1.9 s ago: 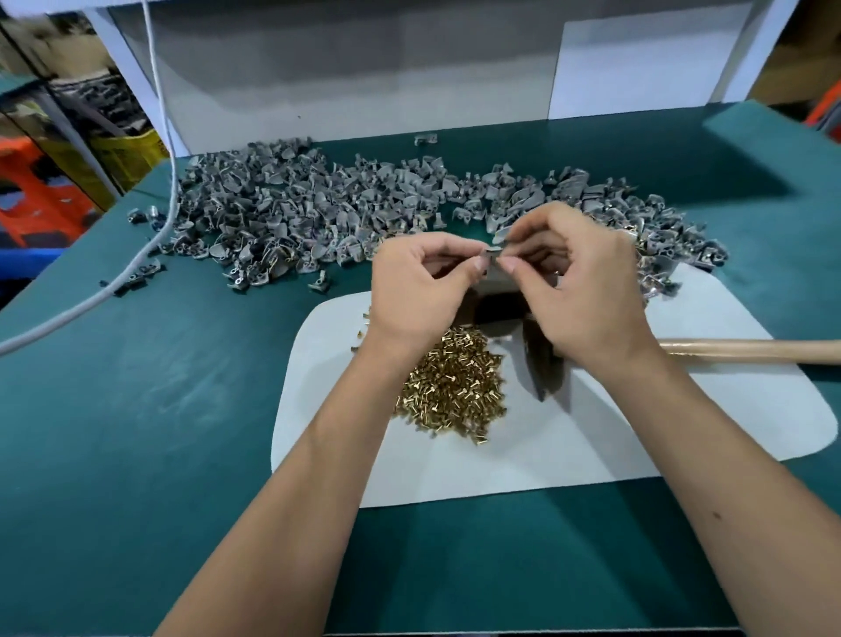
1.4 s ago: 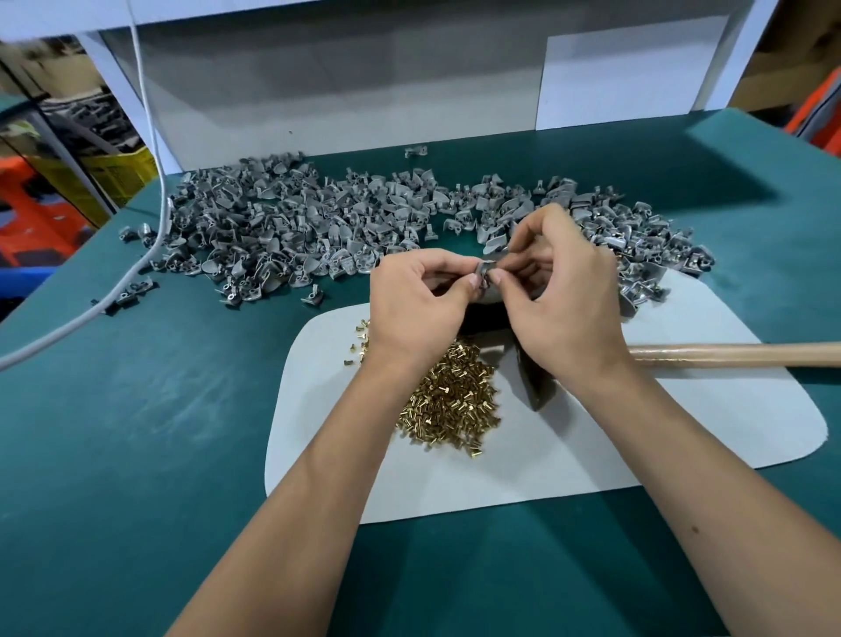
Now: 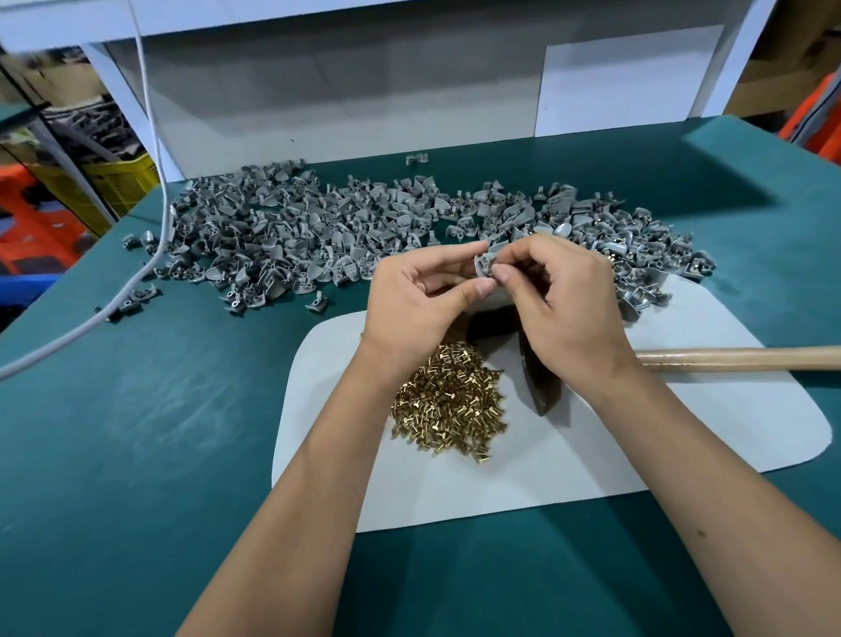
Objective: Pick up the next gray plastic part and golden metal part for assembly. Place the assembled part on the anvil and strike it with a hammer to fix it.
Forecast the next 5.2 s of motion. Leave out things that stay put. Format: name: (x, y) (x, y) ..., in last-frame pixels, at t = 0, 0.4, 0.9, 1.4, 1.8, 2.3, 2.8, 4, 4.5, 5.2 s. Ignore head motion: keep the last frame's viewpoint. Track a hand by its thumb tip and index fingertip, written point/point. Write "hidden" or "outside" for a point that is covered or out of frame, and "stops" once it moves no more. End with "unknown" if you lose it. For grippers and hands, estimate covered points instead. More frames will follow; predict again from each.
wooden-handled hammer: (668, 360) (668, 360) (668, 360) (668, 360) (682, 360) (663, 303) (718, 300) (719, 314) (727, 339) (711, 360)
gray plastic part: (485, 264) (479, 272) (481, 279) (490, 280) (486, 295) stops
left hand: (487, 290)/(482, 247) (482, 302)/(480, 265) (489, 307)/(484, 272) (484, 292)/(485, 275) (476, 298)/(476, 281) (474, 302)/(476, 295) (473, 302)/(474, 291) (472, 303)/(477, 296) (470, 295)/(478, 291) (474, 294)/(482, 291)
right hand: (502, 264)/(498, 261) (500, 276)/(496, 276) (502, 283)/(497, 281) (507, 277)/(503, 278) (553, 381)/(552, 358) (524, 246)/(546, 276) (529, 207)/(534, 219) (520, 250)/(534, 266) (536, 369)/(542, 359) (485, 304)/(479, 266)

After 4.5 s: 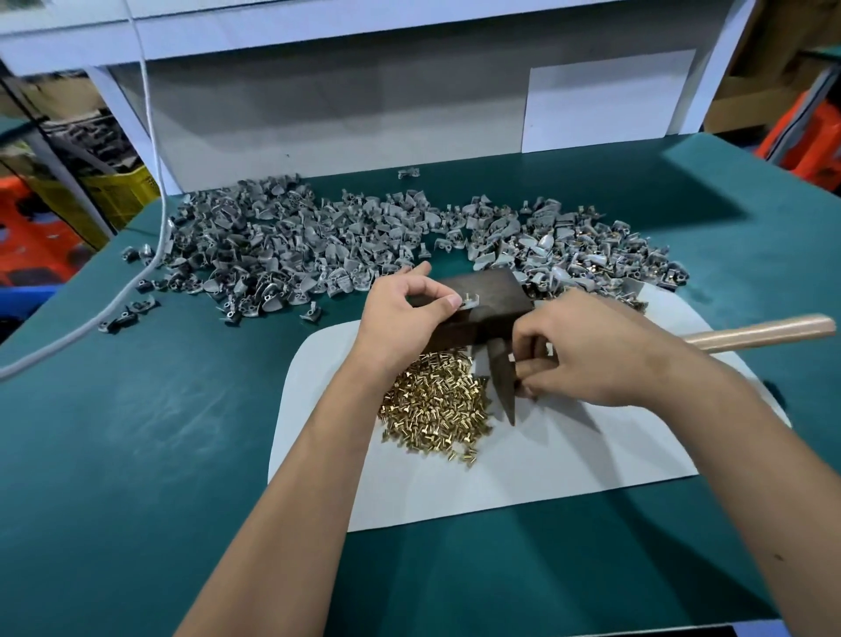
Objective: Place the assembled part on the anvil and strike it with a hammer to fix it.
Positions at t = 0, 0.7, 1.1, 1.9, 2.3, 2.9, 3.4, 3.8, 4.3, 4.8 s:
wooden-handled hammer: (690, 344) (676, 364) (676, 364) (676, 364) (659, 362) (641, 307) (670, 311) (655, 316) (670, 330) (660, 317)
gray plastic part: (469, 301) (473, 301) (507, 277) (485, 300) (468, 301) (463, 301) (460, 302) (457, 301) (466, 301) (465, 300)
left hand: (458, 304)/(465, 301) (461, 303)/(468, 301) (451, 294)/(456, 285) (474, 296)/(478, 285) (465, 301)/(468, 288) (454, 299)/(465, 288) (455, 300)/(463, 288) (454, 299)/(459, 289) stops
right hand: (520, 375)/(525, 365) (471, 313)/(465, 278) (494, 286)/(516, 290) (477, 317)/(492, 304) (521, 368)/(533, 355) (522, 273)/(530, 291) (502, 260)/(507, 275) (493, 262)/(497, 270) (508, 268)/(521, 287) (503, 218)/(507, 229)

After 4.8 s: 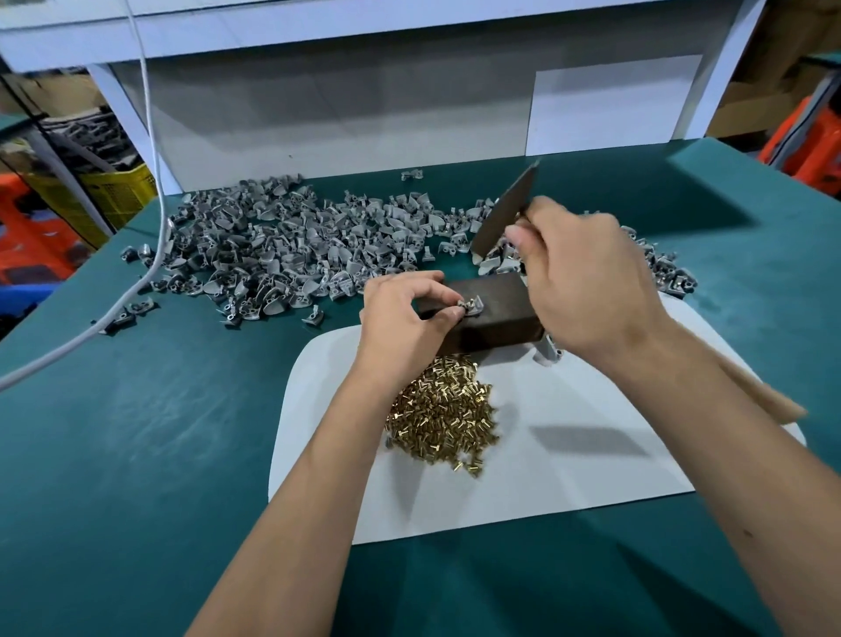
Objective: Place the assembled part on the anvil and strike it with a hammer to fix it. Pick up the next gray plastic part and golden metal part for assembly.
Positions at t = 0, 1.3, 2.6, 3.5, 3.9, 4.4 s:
wooden-handled hammer: (677, 328) (652, 375) stops
gray plastic part: (472, 306) (550, 272) hidden hidden hidden hidden
gray plastic part: hidden hidden (308, 289) (428, 277) (457, 284) (469, 287)
small golden rivet: hidden hidden hidden (459, 296) (473, 288) (475, 285)
left hand: (461, 307)/(465, 298) (431, 273)/(434, 279) (303, 304)/(316, 279) (423, 271)/(417, 266) (449, 287)/(450, 277) (461, 300)/(464, 280)
right hand: (513, 223)/(516, 235) (540, 279)/(545, 251) (370, 386)/(366, 384) (469, 295)/(458, 289) (484, 288)/(474, 274) (483, 287)/(484, 261)

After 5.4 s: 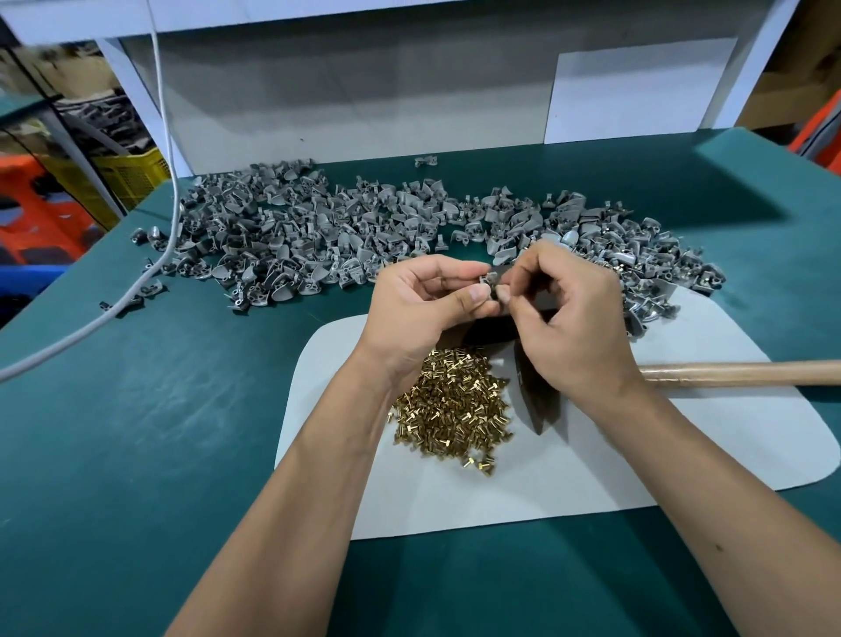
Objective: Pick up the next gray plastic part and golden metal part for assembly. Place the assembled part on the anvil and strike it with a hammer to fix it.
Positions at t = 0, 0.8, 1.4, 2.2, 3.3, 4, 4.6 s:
wooden-handled hammer: (677, 374) (677, 374) (677, 374) (677, 374) (707, 328) (724, 328) (715, 346)
gray plastic part: (490, 282) (506, 264) (498, 276) (495, 279) (497, 300) stops
left hand: (483, 300)/(485, 276) (484, 276)/(486, 254) (487, 290)/(497, 281) (492, 300)/(497, 284) (483, 301)/(487, 295) stops
right hand: (511, 290)/(514, 291) (526, 264)/(518, 264) (517, 273)/(509, 274) (513, 277)/(504, 279) (554, 284)/(567, 314) (537, 220)/(539, 234) (536, 232)/(538, 246)

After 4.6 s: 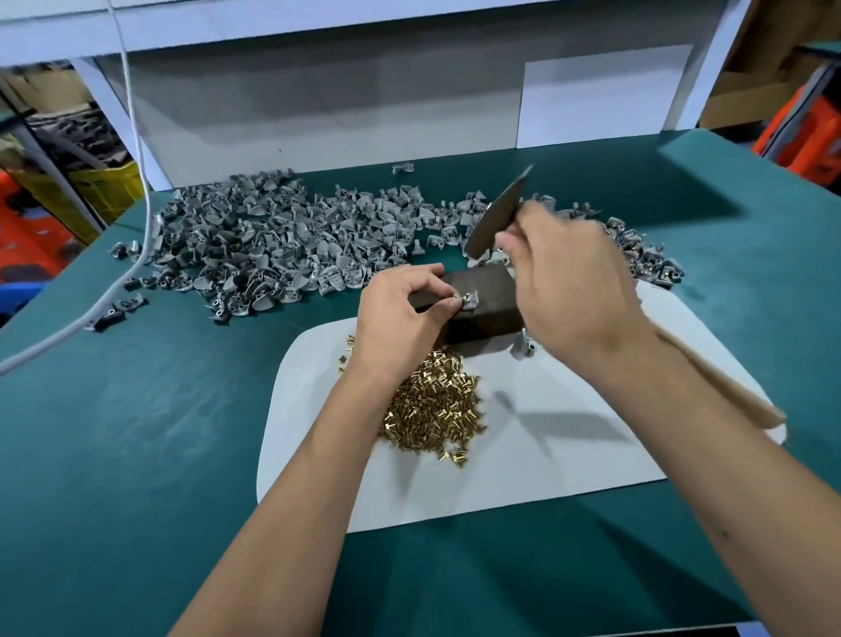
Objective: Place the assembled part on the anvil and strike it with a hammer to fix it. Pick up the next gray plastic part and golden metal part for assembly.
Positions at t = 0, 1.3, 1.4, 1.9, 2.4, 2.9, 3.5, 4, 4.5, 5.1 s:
wooden-handled hammer: (660, 335) (650, 337) (668, 315) (695, 340) (651, 380) stops
dark metal anvil block: (478, 307) (478, 307) (478, 307) (478, 307) (478, 307) (467, 303) (470, 316) (463, 335) stops
left hand: (455, 303)/(458, 299) (456, 303)/(460, 298) (455, 303)/(459, 297) (456, 300)/(464, 298) (460, 301)/(467, 299) (416, 262)/(422, 258) (403, 257)/(417, 272) (308, 276)/(315, 278) (271, 327)/(279, 308) (285, 322)/(288, 289)
right hand: (498, 234)/(502, 248) (488, 261)/(498, 273) (496, 261)/(505, 272) (518, 382)/(521, 362) (464, 319)/(463, 290) (553, 259)/(553, 229) (522, 273)/(530, 250) (523, 263)/(521, 255) (391, 300)/(374, 307) (337, 332)/(336, 334)

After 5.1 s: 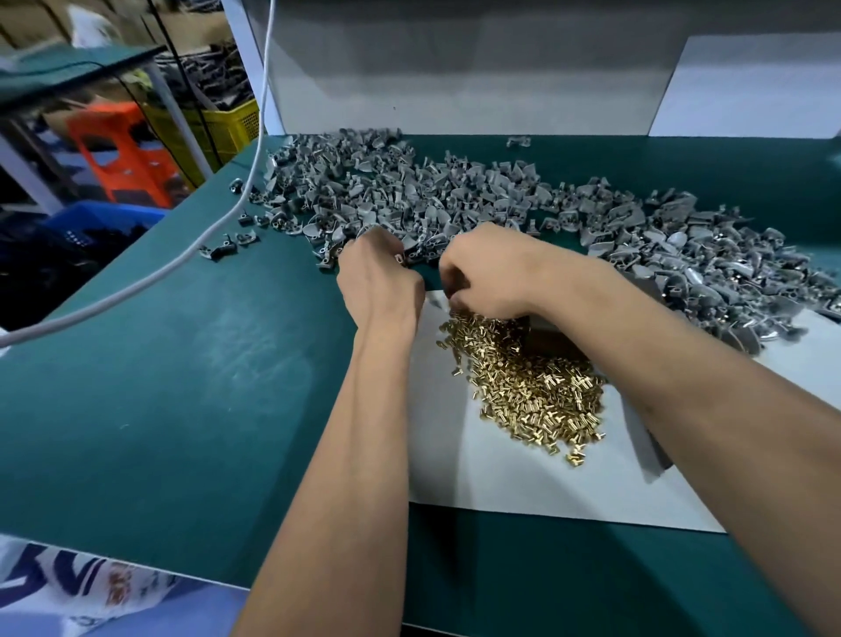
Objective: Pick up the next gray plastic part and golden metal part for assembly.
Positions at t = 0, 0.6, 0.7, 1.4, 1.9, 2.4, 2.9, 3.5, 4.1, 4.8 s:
gray plastic part: hidden (396, 244) (406, 242) (601, 259) (610, 267) (609, 274) (605, 272) (615, 267) (608, 282) (611, 271)
left hand: (393, 282)/(401, 250) (383, 255)/(399, 235) (411, 239)/(416, 226) (577, 272)/(588, 239) (591, 287)/(600, 257) (595, 290)/(598, 266) (586, 279)/(592, 260) (607, 296)/(607, 265) (603, 305)/(613, 287) (607, 292)/(613, 262)
right hand: (447, 302)/(448, 304) (453, 317)/(450, 323) (457, 304)/(460, 306) (626, 272)/(624, 244) (618, 278)/(641, 253) (618, 285)/(637, 264) (624, 276)/(626, 265) (635, 270)/(630, 268) (630, 287)/(626, 286) (637, 273)/(633, 267)

